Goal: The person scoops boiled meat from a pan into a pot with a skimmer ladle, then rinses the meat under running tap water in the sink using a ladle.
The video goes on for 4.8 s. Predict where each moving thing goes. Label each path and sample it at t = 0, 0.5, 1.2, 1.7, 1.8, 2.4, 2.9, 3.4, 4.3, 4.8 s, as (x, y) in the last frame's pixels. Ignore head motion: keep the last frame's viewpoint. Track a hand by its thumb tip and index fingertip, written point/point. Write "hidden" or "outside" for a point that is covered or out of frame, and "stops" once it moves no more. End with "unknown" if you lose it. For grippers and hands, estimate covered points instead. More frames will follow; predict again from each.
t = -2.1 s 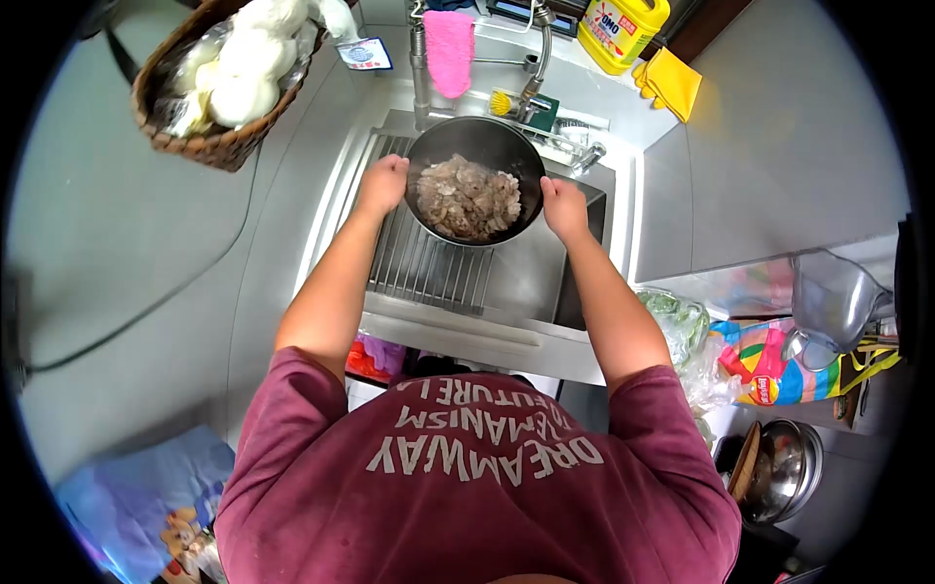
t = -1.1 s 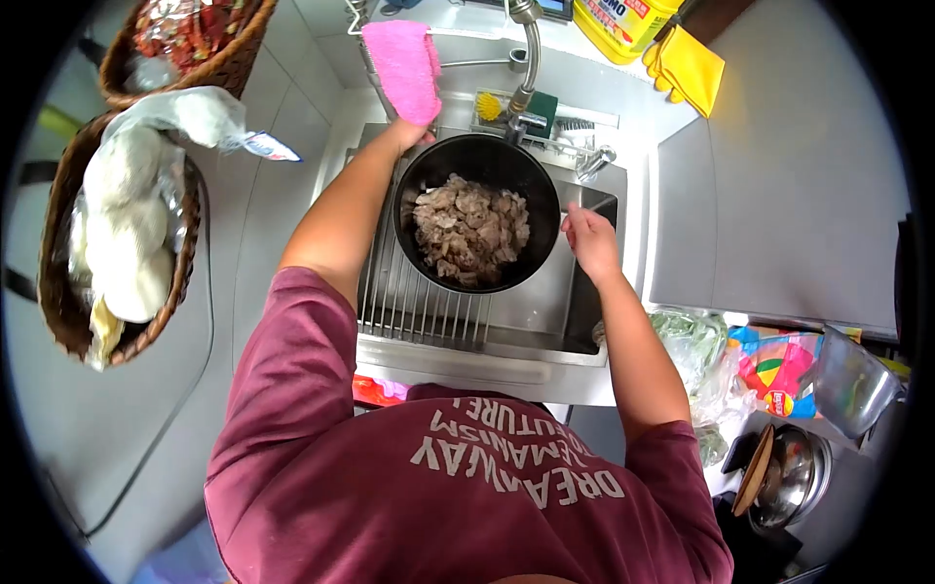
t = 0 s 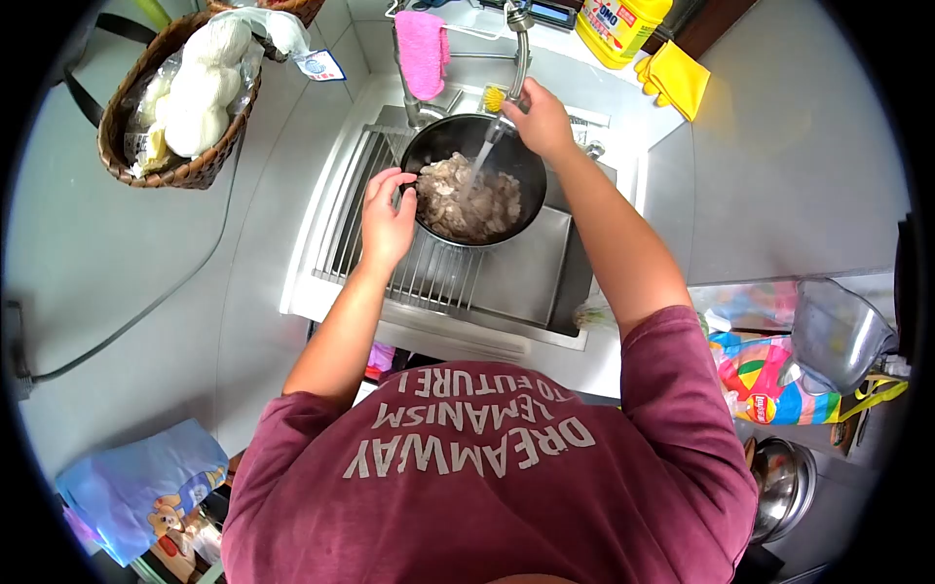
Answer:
left hand: (408, 189)/(411, 177) (424, 187)/(420, 173) (417, 189)/(415, 175) (405, 189)/(404, 177) (420, 200)/(415, 182) (565, 288)/(570, 270) (650, 552)/(663, 547) outside unknown
right hand: (508, 105)/(521, 91) (493, 123)/(504, 111) (503, 113)/(517, 91) (562, 200)/(567, 187) (559, 215)/(568, 197) (606, 306)/(619, 288) (649, 570)/(659, 568) outside unknown

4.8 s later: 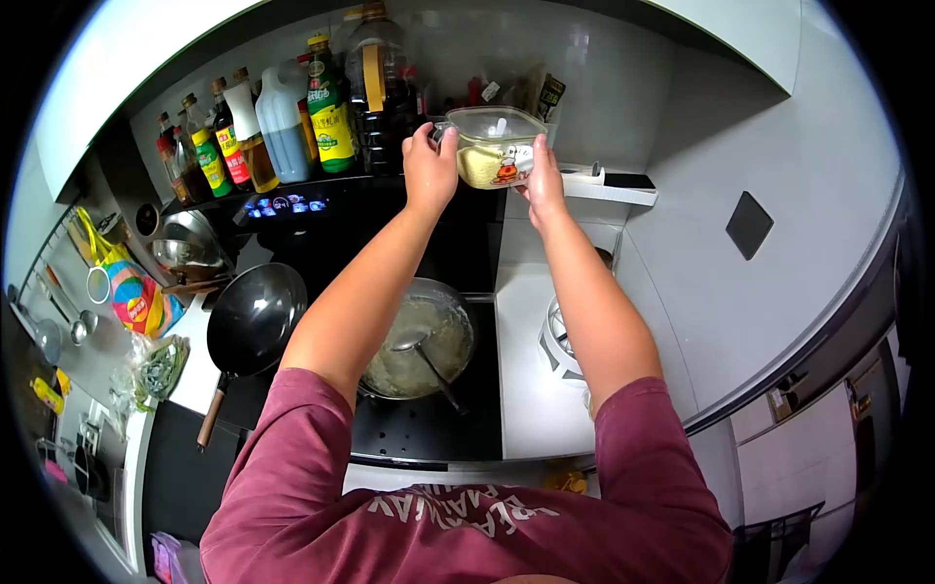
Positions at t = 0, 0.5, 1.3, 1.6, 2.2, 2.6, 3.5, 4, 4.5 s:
clear seasoning box with green-rimmed lid: (494, 147) (458, 222) (144, 554) (122, 536) (93, 477) (83, 470) (126, 435) (131, 426) (134, 428)
left hand: (452, 131)/(430, 126) (405, 191)/(407, 221) (139, 572)/(150, 574) (122, 559)/(128, 559) (88, 494)/(96, 497) (79, 490)/(86, 493) (116, 448)/(122, 450) (122, 435)/(128, 441) (80, 494)/(85, 497)
right hand: (542, 135)/(532, 141) (519, 211)/(510, 208) (138, 518)/(149, 530) (121, 514)/(126, 520) (88, 455)/(93, 465) (75, 443)/(84, 458) (111, 412)/(122, 421) (116, 411)/(114, 404) (85, 440)/(87, 439)

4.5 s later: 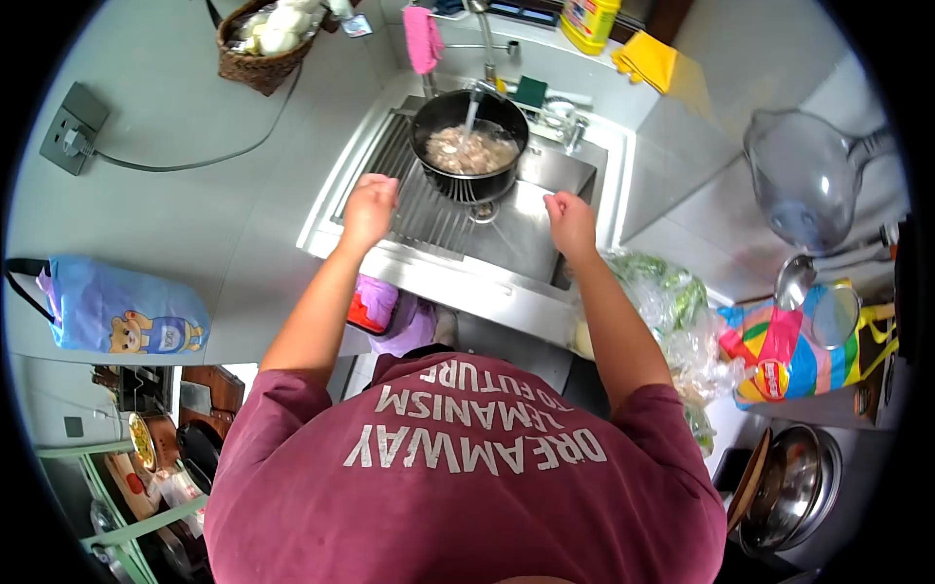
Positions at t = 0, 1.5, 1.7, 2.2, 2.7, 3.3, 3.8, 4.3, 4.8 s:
black pot of meat: (469, 142) (469, 142) (469, 142) (469, 142) (469, 142) (469, 142) (471, 141) (455, 144) (446, 144)
flexible chrome faucet spout: (489, 72) (453, 78) (480, 73) (509, 74) (477, 86) (486, 74) stops
left hand: (391, 185)/(394, 198) (398, 147)/(399, 142) (399, 145)/(398, 139) (425, 131)/(424, 123) (411, 135)/(410, 127) (405, 139)/(404, 133) (410, 137)/(405, 154) (393, 141)/(395, 156) (385, 145)/(385, 159)
right hand: (549, 200)/(553, 203) (443, 82)/(455, 77) (472, 75)/(482, 70) (506, 78)/(510, 69) (471, 91)/(482, 86) (478, 75)/(488, 73) (529, 130)/(529, 148) (509, 142)/(512, 159) (499, 140)/(503, 157)

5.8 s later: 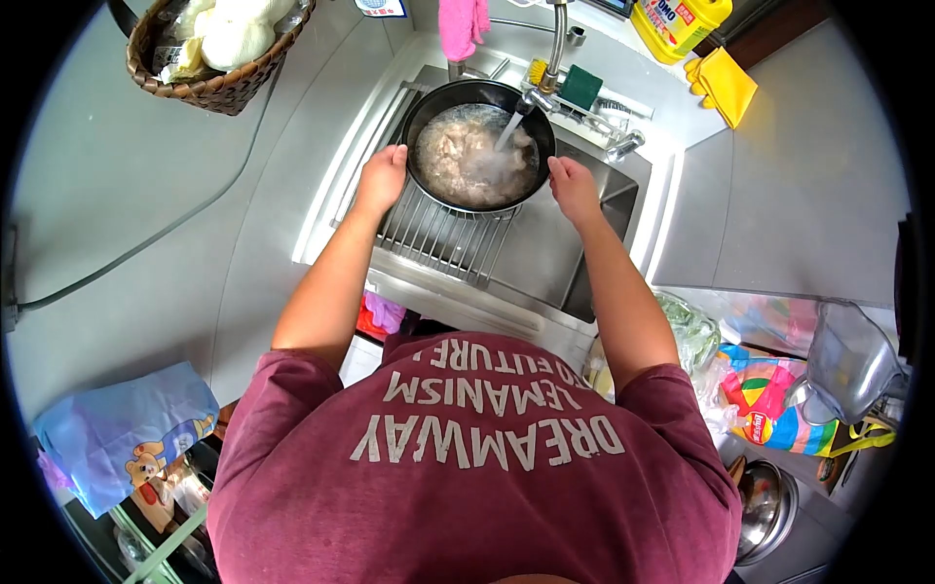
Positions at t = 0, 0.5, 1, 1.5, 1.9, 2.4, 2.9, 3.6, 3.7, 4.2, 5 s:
flexible chrome faucet spout: (549, 82) (549, 82) (549, 77) (511, 72) (548, 69) (510, 100) (531, 93) (534, 83) stops
left hand: (403, 147)/(403, 158) (403, 146)/(404, 159) (403, 145)/(405, 157) (404, 145)/(402, 156) (403, 146)/(403, 158) (403, 146)/(404, 156) (403, 145)/(401, 157) (403, 147)/(403, 157) (403, 147)/(403, 158) (395, 135)/(393, 146) (390, 145)/(383, 126)
right hand: (550, 160)/(550, 181) (550, 160)/(551, 180) (540, 85)/(554, 79) (498, 75)/(507, 67) (536, 76)/(549, 73) (498, 107)/(508, 102) (520, 98)/(539, 98) (570, 136)/(565, 145) (565, 145)/(562, 145) (548, 156)/(553, 169) (559, 158)/(565, 137)

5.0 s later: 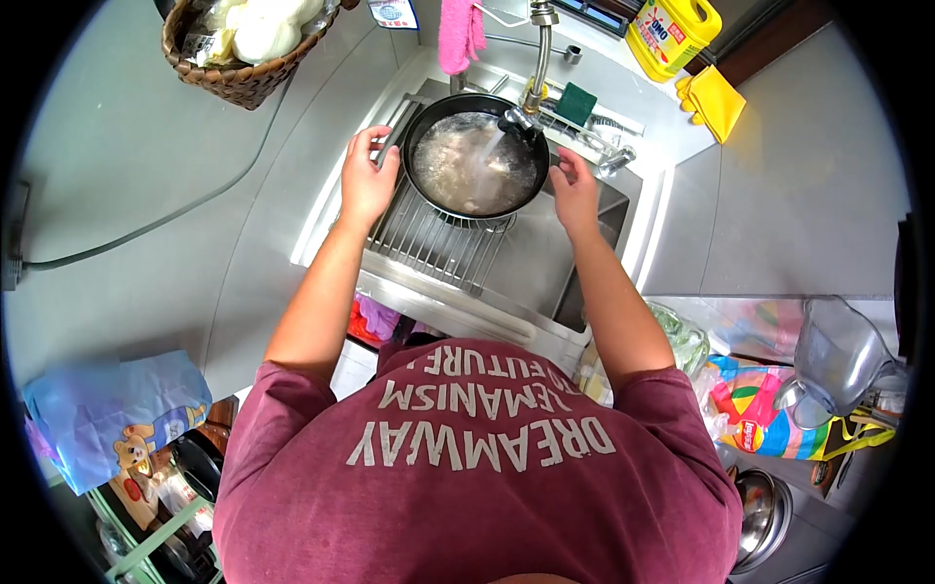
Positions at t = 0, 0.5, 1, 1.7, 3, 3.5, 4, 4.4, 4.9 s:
steel ladle with patterned handle: hidden hidden hidden hidden (853, 423) (840, 452) (730, 475) (626, 369) (552, 195)
chrome tap lever: (485, 85) (492, 83) (507, 89) hidden hidden hidden hidden hidden (483, 84)
left hand: (394, 151)/(389, 132) (480, 90)/(487, 84) (519, 92)/(520, 93) (494, 139)/(500, 122) (851, 466)/(868, 453) unknown
right hand: (552, 169)/(559, 150) (570, 97)/(558, 93) (572, 90)/(556, 90) (583, 211)/(596, 197) unknown

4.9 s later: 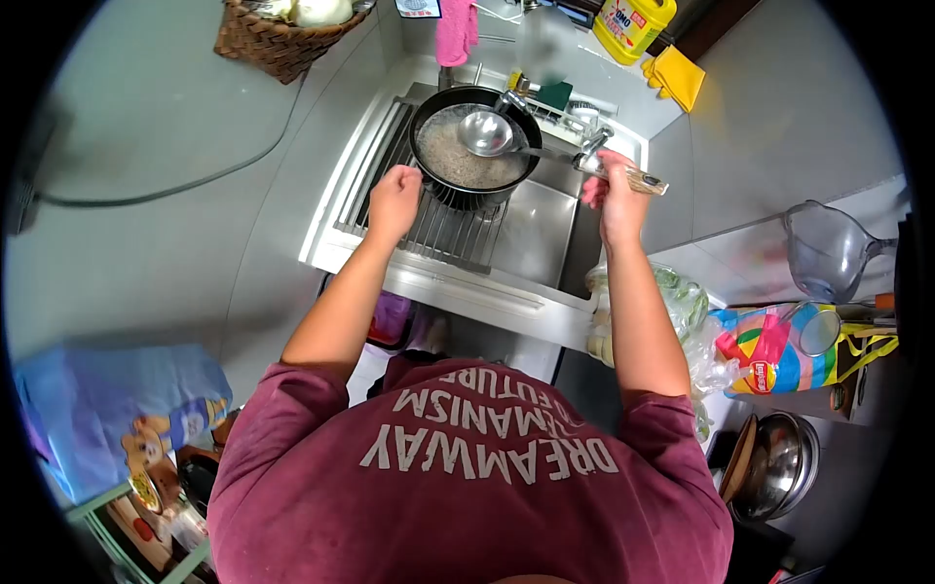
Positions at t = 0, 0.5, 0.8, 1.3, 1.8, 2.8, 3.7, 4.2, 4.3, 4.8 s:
steel ladle with patterned handle: (555, 156) (538, 131) (527, 130) (513, 133) (506, 150) (564, 161) (543, 145) (619, 163) (642, 174) (610, 209)
left hand: (412, 170)/(416, 178) (430, 166)/(435, 190) (430, 176)/(435, 198) (425, 184)/(430, 206) (426, 187)/(431, 208) (443, 185)/(446, 207) (426, 185)/(432, 206) (486, 187)/(486, 208) (506, 190)/(505, 211) (525, 224)/(521, 243)
right hand: (612, 157)/(600, 154) (569, 130)/(567, 129) (555, 127)/(553, 126) (540, 128)/(538, 128) (545, 147)/(539, 144) (609, 153)/(601, 152) (592, 134)/(582, 134) (683, 162)/(666, 157) (703, 176)/(687, 172) (610, 209)/(613, 204)

